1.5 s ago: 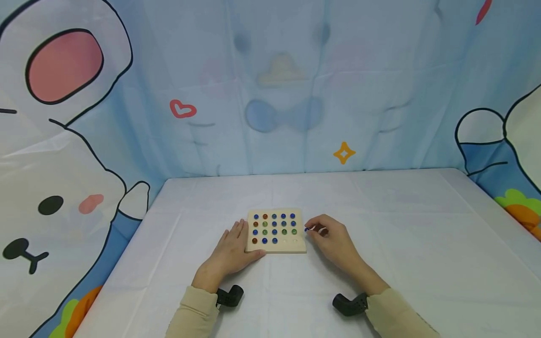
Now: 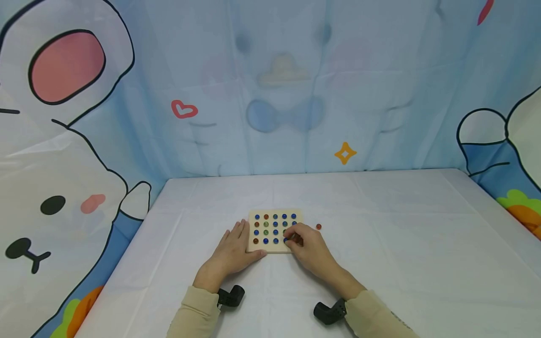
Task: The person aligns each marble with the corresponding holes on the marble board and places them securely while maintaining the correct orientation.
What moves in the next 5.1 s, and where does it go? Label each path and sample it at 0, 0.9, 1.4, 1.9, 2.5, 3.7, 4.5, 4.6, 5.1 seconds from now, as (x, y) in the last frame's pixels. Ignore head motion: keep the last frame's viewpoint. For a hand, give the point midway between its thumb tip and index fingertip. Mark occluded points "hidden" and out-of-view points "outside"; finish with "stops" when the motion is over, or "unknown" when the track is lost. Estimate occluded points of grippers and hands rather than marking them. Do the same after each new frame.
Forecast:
red marble: (319, 226) (319, 226) (319, 226) (319, 226) (318, 226) (306, 229) (296, 240) stops
right hand: (299, 238) (315, 230) (330, 225) (332, 223) (331, 224) (320, 229) (310, 238) stops

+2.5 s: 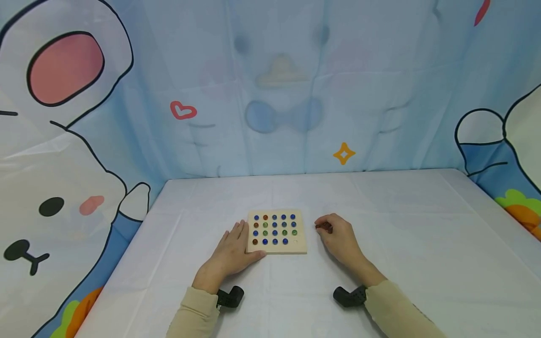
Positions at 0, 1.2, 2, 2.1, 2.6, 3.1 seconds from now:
red marble: (317, 226) (305, 230) (295, 240) (296, 241) (295, 241) hidden
right hand: (330, 224) (319, 229) (309, 239) stops

